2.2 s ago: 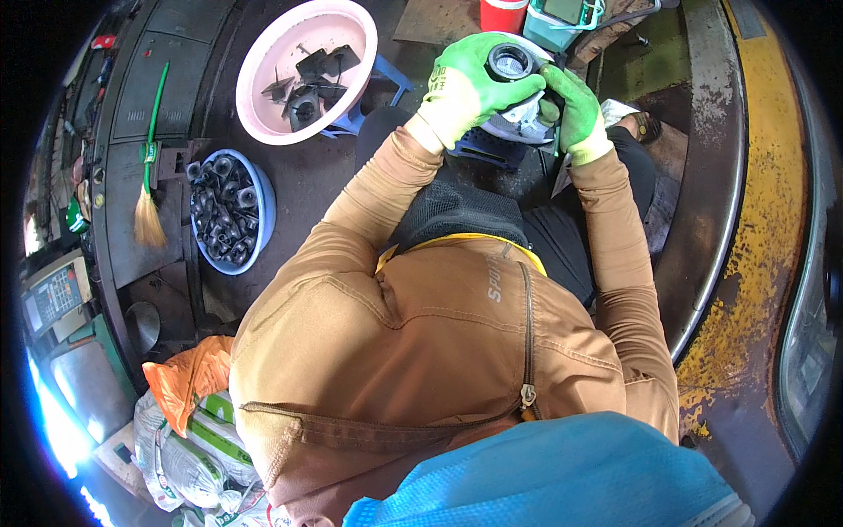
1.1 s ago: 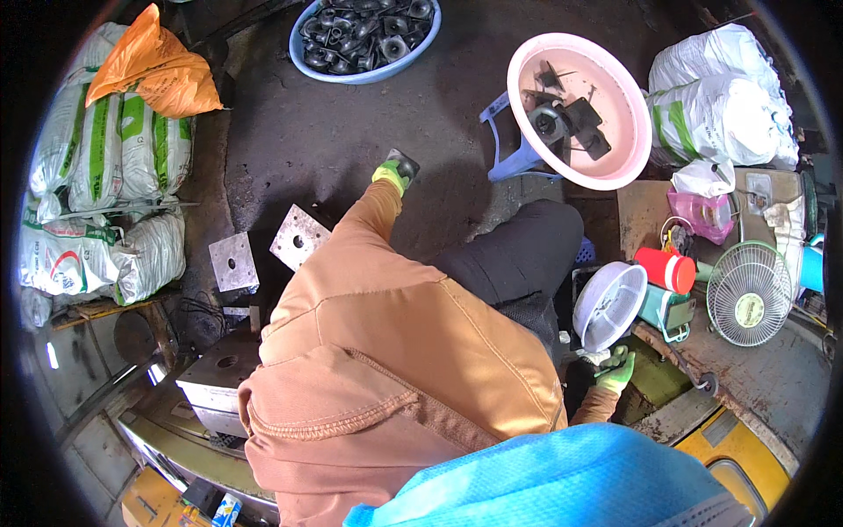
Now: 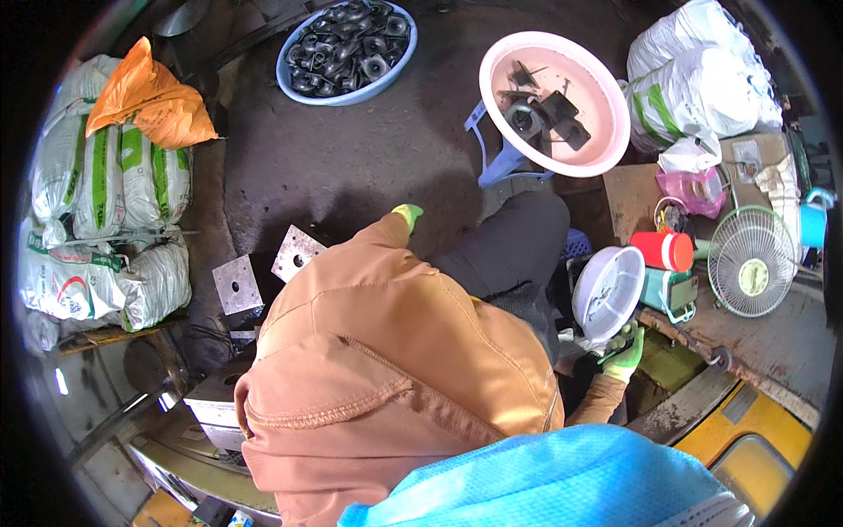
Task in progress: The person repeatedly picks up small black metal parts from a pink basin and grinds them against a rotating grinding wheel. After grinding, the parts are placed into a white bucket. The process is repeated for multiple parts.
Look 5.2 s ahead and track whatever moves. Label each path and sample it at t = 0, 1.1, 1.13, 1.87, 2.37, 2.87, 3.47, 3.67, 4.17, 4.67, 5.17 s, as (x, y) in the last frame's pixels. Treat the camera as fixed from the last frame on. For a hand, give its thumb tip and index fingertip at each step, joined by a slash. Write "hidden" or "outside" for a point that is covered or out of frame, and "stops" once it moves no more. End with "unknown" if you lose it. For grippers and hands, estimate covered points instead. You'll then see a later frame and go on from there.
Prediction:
white plastic colander basket: (609, 294) (610, 295) (610, 295) (632, 299) (647, 271) (650, 178) (645, 171) (645, 171) (645, 171) hidden hidden
small trimming tool: (615, 347) (600, 308) (599, 307) (634, 374) (689, 373) (684, 374) hidden hidden hidden hidden hidden
left hand: (419, 215)/(422, 213) (585, 272)/(584, 272) (583, 277)/(583, 276) (602, 251)/(625, 256) (621, 222)/(625, 208) (609, 194)/(609, 185) (466, 116)/(473, 130) (341, 139)/(340, 140) (333, 230)/(336, 229) (292, 60)/(287, 67) (376, 3)/outside
right hand: (644, 329)/(634, 324) (604, 305)/(602, 304) (599, 304)/(600, 302) (636, 374)/(640, 368) (682, 378)/(689, 379) (680, 370)/(683, 370) (614, 334)/(607, 339) (623, 244)/(616, 254) (492, 58)/(482, 62) (455, 39)/(454, 47) (458, 51)/(468, 56)

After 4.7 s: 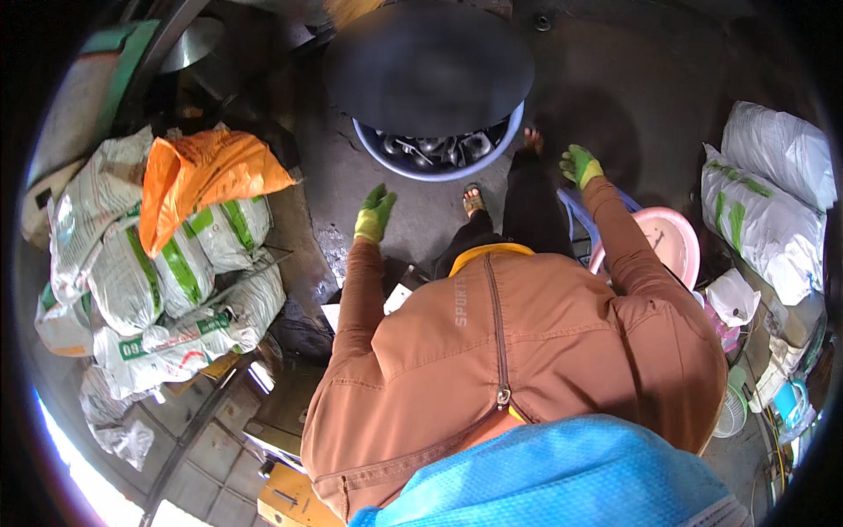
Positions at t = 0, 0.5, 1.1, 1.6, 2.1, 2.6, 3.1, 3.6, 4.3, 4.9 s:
blue basin full of black parts: (439, 121) (439, 121) (439, 121) (439, 121) (439, 121) (439, 121) (449, 105) (446, 103) (442, 97) (442, 97)
black plastic horn part with square flange: (465, 21) (465, 21) (460, 19) (455, 18) (388, 70) (431, 74) (406, 75) (406, 75) (406, 75) hidden
left hand: (396, 194)/(386, 184) (472, 50)/(461, 31) (471, 30)/(472, 17) (455, 40)/(454, 33) (387, 96)/(377, 98) (434, 99)/(432, 92) (430, 192)/(448, 197) (439, 190)/(456, 190) (423, 217)/(422, 221) (386, 182)/(388, 187)
right hand: (571, 146)/(567, 147) (560, 93)/(568, 95) (538, 41)/(542, 28) (525, 57)/(526, 57) (460, 43)/(469, 38) (504, 48)/(513, 48) (502, 39)/(503, 50) (499, 37)/(495, 47) (621, 97)/(621, 103) (552, 276)/(545, 268)

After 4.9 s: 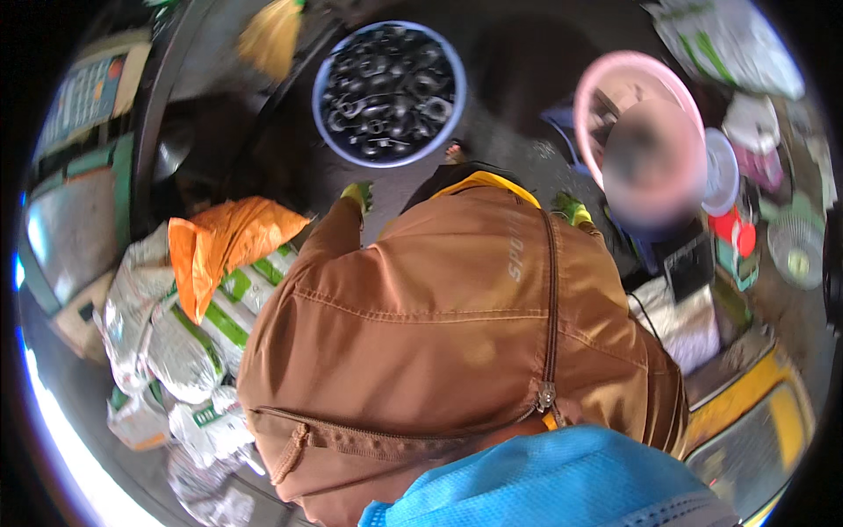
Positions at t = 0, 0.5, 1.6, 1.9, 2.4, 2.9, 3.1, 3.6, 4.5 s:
yellow sliding machine door with window: (744, 441) (744, 441) (744, 441) (744, 441) hidden (760, 429) (745, 408) (774, 384) (785, 426)
left hand: (369, 179)/(374, 184) (587, 168)/(574, 171) (622, 166)/(616, 161) (648, 199)/(643, 194) (671, 278)/(666, 280) (668, 270)/(665, 276) (672, 284)/(665, 285) (675, 273)/(677, 281) (669, 249)/(667, 251)
right hand: (565, 193)/(557, 190) (605, 340)/(602, 337) (627, 510)/(622, 506) (641, 507)/(646, 495) (695, 489)/(709, 471) (754, 422)/(755, 418) (765, 419)/(764, 414) (769, 413)/(765, 411) (700, 519)/(702, 515)

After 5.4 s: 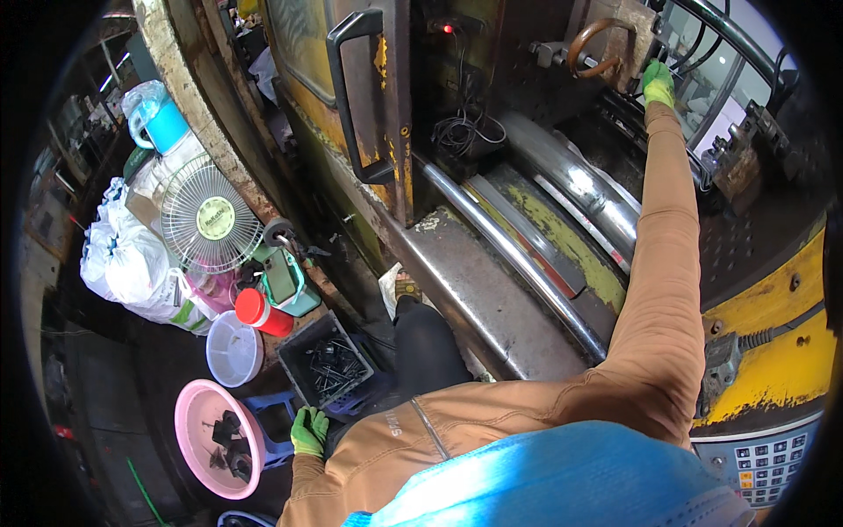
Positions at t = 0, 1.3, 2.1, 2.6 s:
black molded horn part with sprue: hidden (346, 168) (225, 437) (223, 436)
left hand: (300, 410)/(306, 408) (288, 349)/(316, 317) (243, 442)/(234, 443) (288, 382)/(286, 374)
right hand: (651, 58)/(651, 62) (427, 156)/(399, 145) (376, 101)/(377, 96) (379, 112)/(397, 94)

